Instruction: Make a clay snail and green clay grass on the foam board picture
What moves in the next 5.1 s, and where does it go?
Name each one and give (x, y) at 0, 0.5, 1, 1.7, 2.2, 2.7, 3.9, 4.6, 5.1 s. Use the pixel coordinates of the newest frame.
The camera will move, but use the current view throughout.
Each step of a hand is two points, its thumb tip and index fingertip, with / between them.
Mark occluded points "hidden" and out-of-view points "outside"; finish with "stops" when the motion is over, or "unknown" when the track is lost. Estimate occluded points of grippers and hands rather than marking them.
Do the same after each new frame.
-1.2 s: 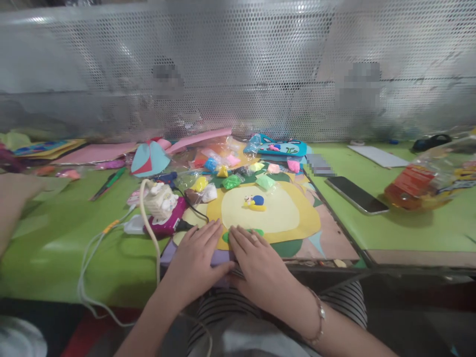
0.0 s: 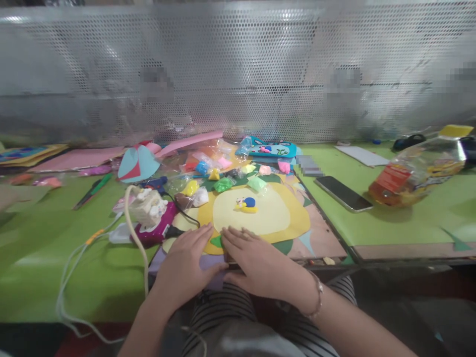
flattened green clay grass strip: (220, 241) (220, 240) (218, 240) (227, 240) (226, 240) (227, 240) (227, 240) (237, 238) (239, 239)
left hand: (223, 262)/(214, 229) (222, 261)/(214, 229) (222, 260)/(217, 228) (223, 258)/(222, 234) (218, 255)/(213, 229) (215, 255)/(217, 238) (221, 268)/(219, 248) (237, 269)/(231, 236) (238, 267)/(237, 243)
right hand: (224, 276)/(219, 236) (215, 283)/(212, 239) (223, 275)/(218, 233) (234, 278)/(231, 237) (240, 275)/(235, 236) unknown

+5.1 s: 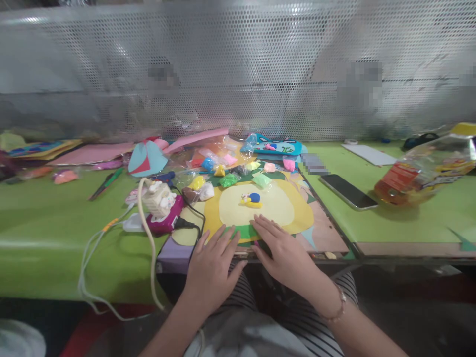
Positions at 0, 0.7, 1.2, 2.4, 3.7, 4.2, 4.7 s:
green clay in clear plastic bag: (228, 180) (228, 180) (228, 180) (228, 180) (242, 182) (244, 186) (227, 172)
flattened green clay grass strip: (242, 232) (240, 233) (242, 231) (252, 227) (240, 229) stops
left hand: (242, 258)/(241, 235) (245, 257)/(240, 235) (243, 257)/(240, 236) (266, 262)/(252, 225) (248, 186)/(243, 181) (248, 192)/(246, 185) (230, 179)/(222, 169)
right hand: (258, 246)/(250, 221) (250, 252)/(248, 228) (260, 250)/(257, 228) unknown

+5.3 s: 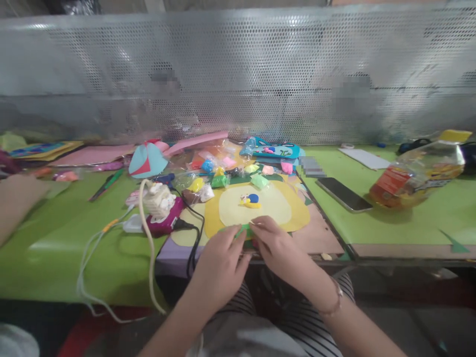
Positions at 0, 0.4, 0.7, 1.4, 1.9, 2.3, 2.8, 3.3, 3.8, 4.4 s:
left hand: (247, 252)/(246, 231) (254, 258)/(252, 233) (248, 261)/(249, 234) (251, 261)/(251, 232) (257, 258)/(251, 232) (252, 259)/(251, 232) (254, 260)/(251, 233) (257, 258)/(251, 232) (257, 258)/(256, 233) (258, 258)/(253, 229)
right hand: (260, 238)/(245, 232) (262, 252)/(250, 234) (255, 261)/(246, 234) (252, 264)/(255, 232) (261, 253)/(259, 223) (251, 257)/(250, 228) (254, 256)/(256, 227) (262, 249)/(264, 219) (255, 252)/(256, 225) (262, 255)/(257, 226)

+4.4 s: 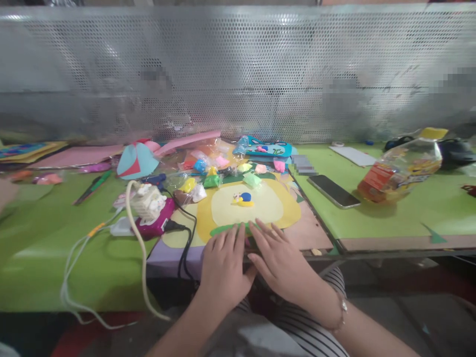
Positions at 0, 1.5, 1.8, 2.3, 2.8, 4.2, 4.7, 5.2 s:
green clay in clear plastic bag: (211, 180) (211, 180) (216, 179) (231, 176) (238, 183) (217, 178) (214, 181) (214, 181)
left hand: (251, 258)/(246, 228) (238, 217)/(237, 196) (213, 187)/(219, 181) (234, 180)/(234, 171) (240, 190)/(241, 179) (219, 183)/(215, 168) (230, 246)/(233, 232) (247, 256)/(244, 236)
right hand: (254, 254)/(250, 225) (250, 250)/(246, 219) (243, 197)/(237, 191) (244, 176)/(236, 173) (246, 181)/(246, 186) (251, 184)/(244, 184) (250, 230)/(245, 238) (256, 233)/(245, 233)

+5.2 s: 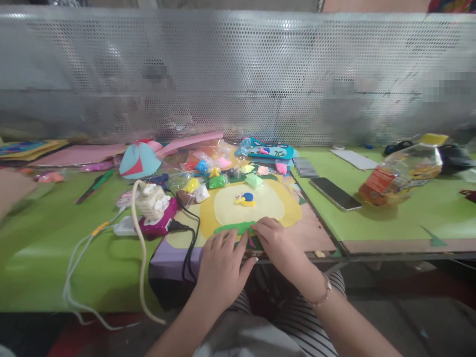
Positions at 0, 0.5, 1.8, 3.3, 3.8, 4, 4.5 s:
right hand: (260, 233)/(249, 234) (259, 247)/(242, 231) (256, 255)/(249, 232) (251, 252)/(255, 225) (260, 247)/(264, 219) (255, 249)/(248, 220) (250, 247)/(249, 222)

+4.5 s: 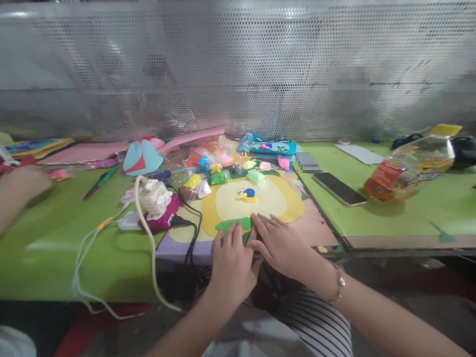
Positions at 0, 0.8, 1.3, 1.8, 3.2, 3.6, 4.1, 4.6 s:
left hand: (257, 254)/(255, 228) (258, 255)/(255, 228) (256, 253)/(255, 228) (254, 254)/(250, 227) (252, 254)/(250, 232) (255, 253)/(254, 227) (249, 253)/(250, 229) (247, 253)/(249, 229)
right hand: (251, 242)/(250, 217) (270, 235)/(267, 210) (265, 244)/(261, 221) (260, 245)/(251, 223) (272, 242)/(259, 220) (272, 245)/(261, 222) (274, 246)/(265, 222) (278, 245)/(268, 220)

